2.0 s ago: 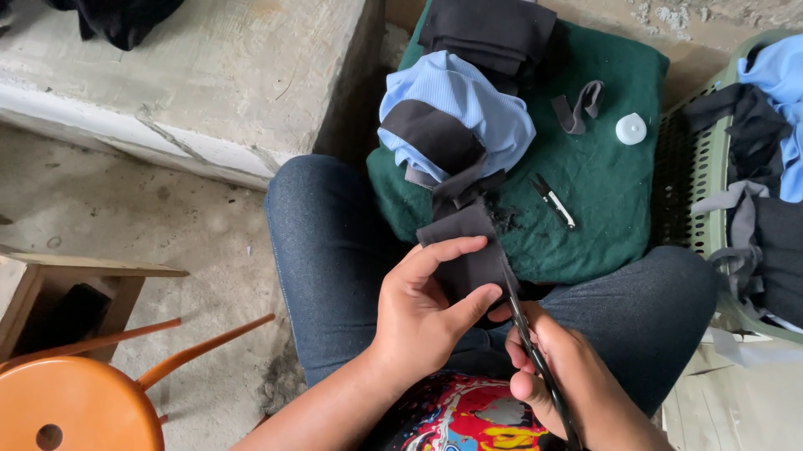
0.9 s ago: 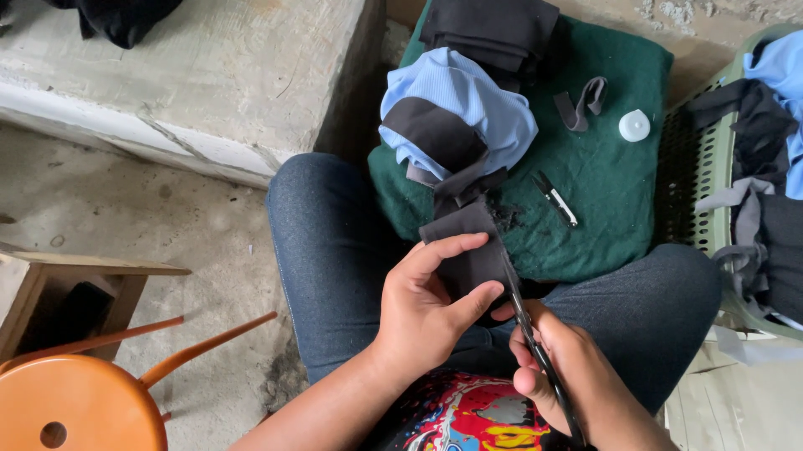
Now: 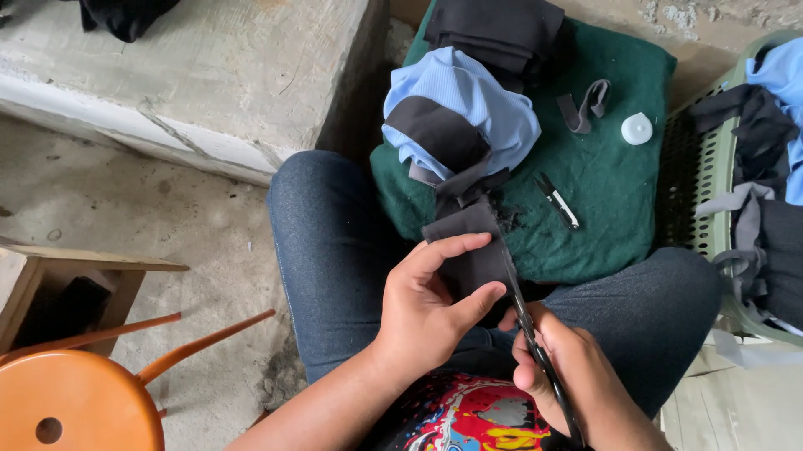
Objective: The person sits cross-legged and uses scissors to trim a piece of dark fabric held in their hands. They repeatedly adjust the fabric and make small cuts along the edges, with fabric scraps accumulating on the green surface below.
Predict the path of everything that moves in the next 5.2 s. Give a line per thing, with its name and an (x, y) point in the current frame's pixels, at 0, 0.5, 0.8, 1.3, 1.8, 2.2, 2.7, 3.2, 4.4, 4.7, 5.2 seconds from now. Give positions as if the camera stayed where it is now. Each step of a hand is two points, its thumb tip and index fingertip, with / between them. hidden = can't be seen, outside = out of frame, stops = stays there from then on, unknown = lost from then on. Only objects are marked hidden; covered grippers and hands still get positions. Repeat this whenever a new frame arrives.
right hand: (517, 367)/(503, 329) (514, 371)/(507, 335) (513, 368)/(510, 335) (506, 363)/(511, 335) (501, 360)/(513, 337) (506, 362)/(512, 337) (508, 364)/(513, 339) (502, 356)/(513, 339) (509, 380)/(509, 338) (512, 377)/(508, 334) (508, 372)/(507, 332)

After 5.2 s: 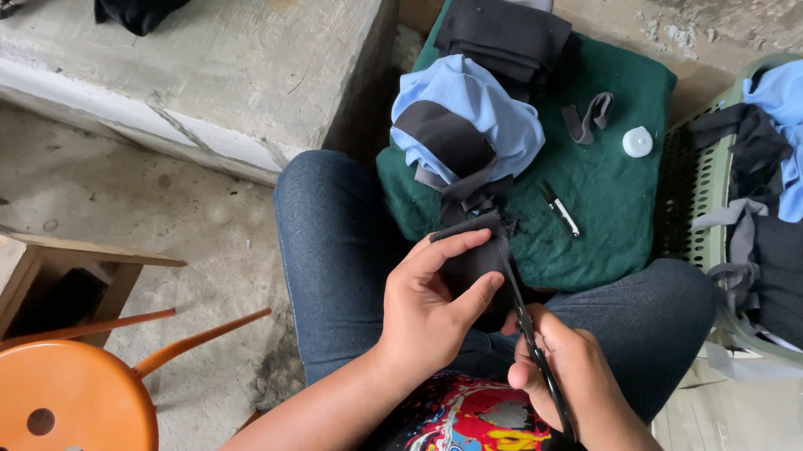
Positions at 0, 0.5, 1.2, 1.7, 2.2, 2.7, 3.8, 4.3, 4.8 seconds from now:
dark gray folded fabric piece: (477, 264) (476, 264) (479, 265) (479, 265) (478, 266) (485, 273) (488, 279) stops
left hand: (498, 276)/(486, 235) (498, 275)/(486, 233) (500, 276)/(489, 235) (500, 277)/(489, 235) (498, 278)/(490, 236) (507, 288)/(498, 246) (511, 290)/(502, 244) stops
right hand: (511, 373)/(509, 335) (504, 366)/(511, 336) (505, 368)/(511, 343) (505, 360)/(510, 341) (496, 353)/(508, 342) (520, 380)/(504, 333) (509, 362)/(512, 324) (510, 362)/(508, 316) (499, 355)/(514, 334)

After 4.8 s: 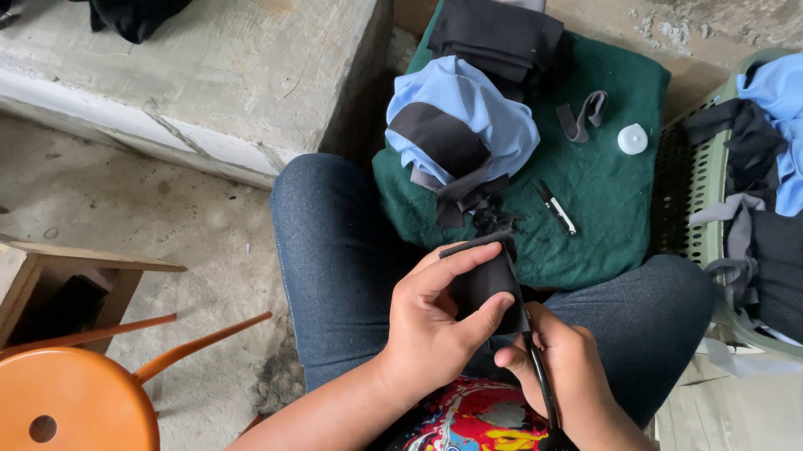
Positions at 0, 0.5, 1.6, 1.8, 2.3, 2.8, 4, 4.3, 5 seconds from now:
black-handled scissors: (529, 341) (532, 340) (534, 335) (534, 336) (539, 331) (570, 331) (589, 322) (583, 323) (580, 324)
left hand: (508, 293)/(497, 248) (509, 296)/(501, 250) (514, 304)/(506, 258) (512, 303)/(507, 258) (513, 303)/(505, 257) (509, 297)/(498, 247) (497, 289)/(494, 252) (499, 290)/(496, 256) (497, 284)/(500, 273)
right hand: (496, 354)/(511, 333) (507, 373)/(511, 327) (511, 356)/(512, 315) (505, 358)/(513, 317) (523, 363)/(513, 315) (524, 336)/(534, 303) (532, 324)/(545, 294) (523, 328)/(539, 296) (522, 331)/(537, 299)

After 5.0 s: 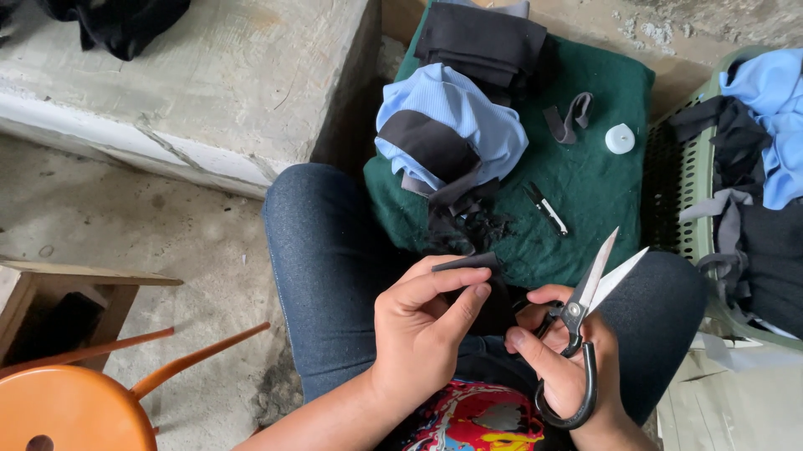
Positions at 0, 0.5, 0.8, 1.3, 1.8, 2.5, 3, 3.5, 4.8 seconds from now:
dark gray folded fabric piece: (483, 288) (489, 304) stops
black-handled scissors: (572, 322) (538, 336) (530, 346) (530, 342) (529, 342) (529, 340) (529, 340) (529, 339) (552, 327)
left hand: (486, 286)/(488, 275) (499, 296)/(497, 278) (501, 302)/(500, 279) stops
right hand: (515, 332)/(529, 300) (535, 378)/(502, 300) (523, 385)/(487, 303) (523, 378)/(490, 290) (522, 374)/(488, 315) (521, 371)/(491, 318) (518, 369)/(493, 305) (514, 368)/(493, 305) (524, 365)/(523, 294)

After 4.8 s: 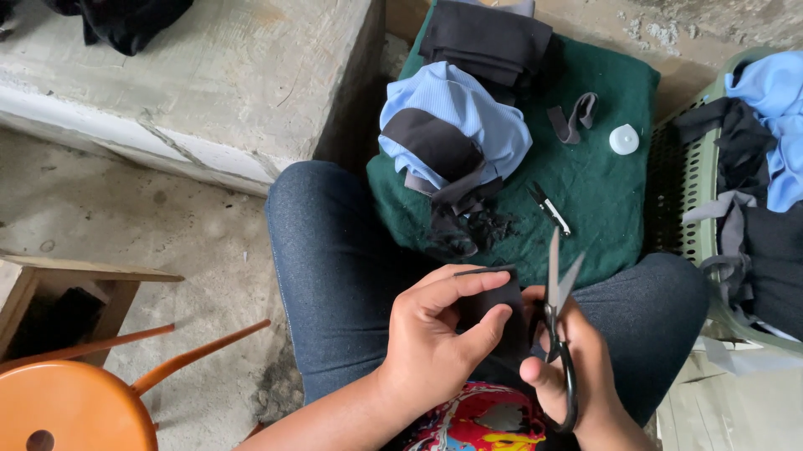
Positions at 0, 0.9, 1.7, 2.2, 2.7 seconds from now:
dark gray folded fabric piece: (493, 308) (502, 313) (523, 316) (518, 308) (521, 304)
black-handled scissors: (555, 328) (600, 306) (599, 298) (608, 304) (614, 322)
left hand: (507, 306)/(506, 278) (505, 325)/(527, 277) (510, 334)/(512, 265) (500, 306)/(492, 263) (491, 297)/(472, 280)
right hand: (526, 367)/(525, 295) (544, 319)/(560, 270) (541, 309)/(557, 269) (545, 313)/(567, 274) (544, 318)/(579, 287)

